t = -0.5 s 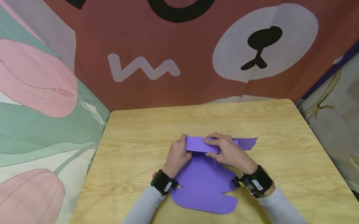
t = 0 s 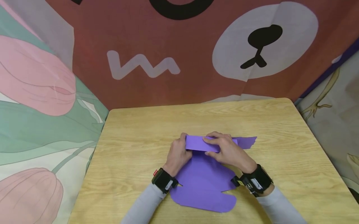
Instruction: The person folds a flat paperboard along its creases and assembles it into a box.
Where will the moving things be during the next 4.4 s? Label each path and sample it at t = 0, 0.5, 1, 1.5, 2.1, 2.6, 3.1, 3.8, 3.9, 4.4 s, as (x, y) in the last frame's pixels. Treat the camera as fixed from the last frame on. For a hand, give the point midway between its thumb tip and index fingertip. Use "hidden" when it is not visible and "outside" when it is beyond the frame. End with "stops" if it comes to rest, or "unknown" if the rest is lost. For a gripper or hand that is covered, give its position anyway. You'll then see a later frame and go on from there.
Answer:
purple paperboard box: (204, 166) (204, 166) (204, 166) (207, 167) (212, 166) (212, 165) (211, 165) (211, 169) stops
left hand: (189, 143) (189, 144) (189, 145) (201, 145) (210, 144) (211, 143) (210, 143) (219, 146) stops
right hand: (206, 147) (206, 147) (206, 147) (207, 148) (222, 148) (228, 148) (226, 146) (226, 151) stops

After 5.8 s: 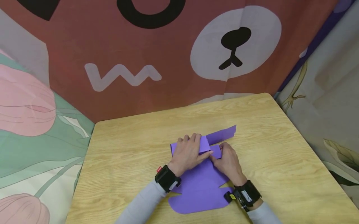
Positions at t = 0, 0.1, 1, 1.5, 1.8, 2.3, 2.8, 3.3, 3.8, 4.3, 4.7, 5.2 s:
right hand: (216, 153) (216, 154) (210, 154) (210, 157) (211, 158) (212, 158) (212, 159) (219, 142) (223, 138) (221, 146) (216, 152) (213, 153)

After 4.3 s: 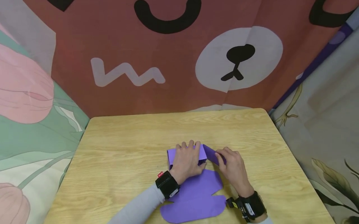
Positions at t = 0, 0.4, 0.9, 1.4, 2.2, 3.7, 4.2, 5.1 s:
left hand: (203, 156) (203, 156) (202, 157) (201, 157) (202, 157) (202, 159) (191, 156) (182, 158)
right hand: (217, 154) (213, 159) (209, 160) (208, 161) (206, 170) (198, 157) (199, 157) (202, 156)

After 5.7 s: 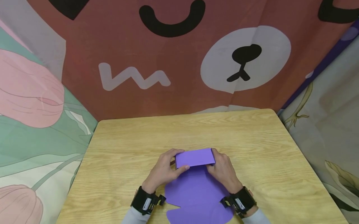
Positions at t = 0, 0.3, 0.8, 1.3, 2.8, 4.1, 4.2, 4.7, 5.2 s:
purple paperboard box: (196, 180) (196, 180) (196, 180) (196, 180) (197, 180) (198, 177) (198, 177) (200, 171) (201, 158)
left hand: (188, 160) (188, 160) (188, 160) (188, 160) (188, 160) (185, 157) (184, 156) (179, 149) (175, 144)
right hand: (209, 157) (210, 157) (210, 157) (210, 157) (211, 157) (212, 159) (216, 161) (236, 163) (217, 180)

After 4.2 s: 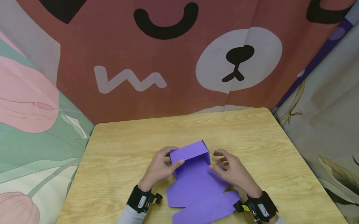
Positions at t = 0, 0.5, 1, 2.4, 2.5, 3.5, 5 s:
purple paperboard box: (196, 177) (198, 170) (198, 158) (197, 148) (197, 149) (193, 160) (193, 162)
left hand: (181, 156) (176, 150) (172, 145) (179, 166) (182, 170) (172, 148) (176, 154)
right hand: (214, 160) (233, 161) (215, 179) (221, 150) (220, 148) (212, 145) (214, 152)

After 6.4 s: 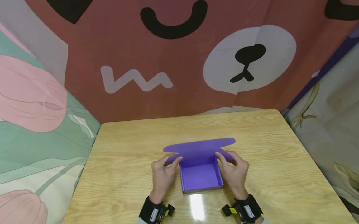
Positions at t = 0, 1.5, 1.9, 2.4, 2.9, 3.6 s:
purple paperboard box: (200, 164) (197, 164) (199, 165) (199, 168) (200, 170) (198, 172)
left hand: (182, 158) (178, 155) (181, 158) (182, 161) (182, 168) (183, 177)
right hand: (221, 155) (220, 156) (220, 157) (219, 161) (220, 167) (221, 176)

